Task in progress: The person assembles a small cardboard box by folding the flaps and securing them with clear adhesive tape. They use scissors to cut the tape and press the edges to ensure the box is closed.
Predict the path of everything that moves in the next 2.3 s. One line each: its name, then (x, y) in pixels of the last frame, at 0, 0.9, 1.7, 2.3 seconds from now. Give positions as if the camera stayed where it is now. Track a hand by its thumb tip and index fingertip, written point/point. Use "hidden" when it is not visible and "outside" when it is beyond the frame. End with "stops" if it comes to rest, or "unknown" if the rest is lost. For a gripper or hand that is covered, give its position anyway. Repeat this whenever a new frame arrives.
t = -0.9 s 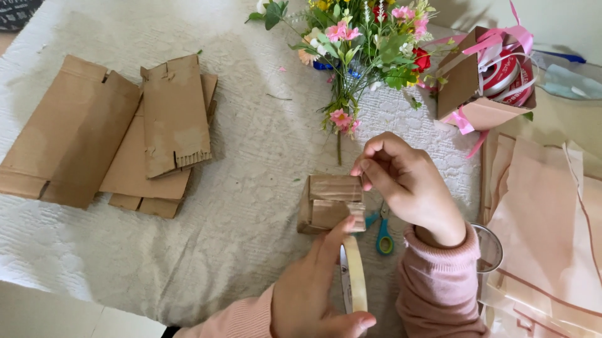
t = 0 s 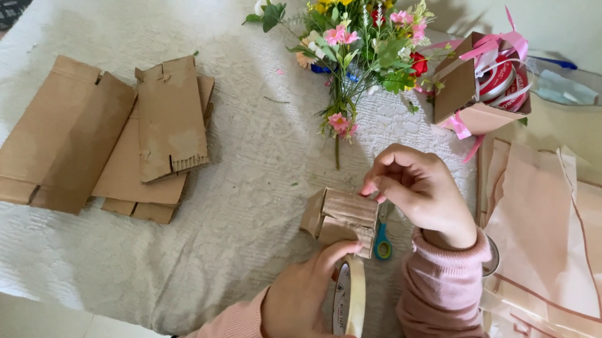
small cardboard box: (342, 221) (344, 211) (348, 209) (360, 212)
roll of clear tape: (349, 298) (353, 285) (350, 283) (307, 262)
left hand: (361, 334)/(357, 243) (372, 323)/(336, 210) (362, 321)/(341, 211) (309, 292)/(348, 210)
right hand: (375, 178)/(372, 182) (364, 179)/(369, 184) (362, 172)/(352, 162) (370, 245)/(340, 183)

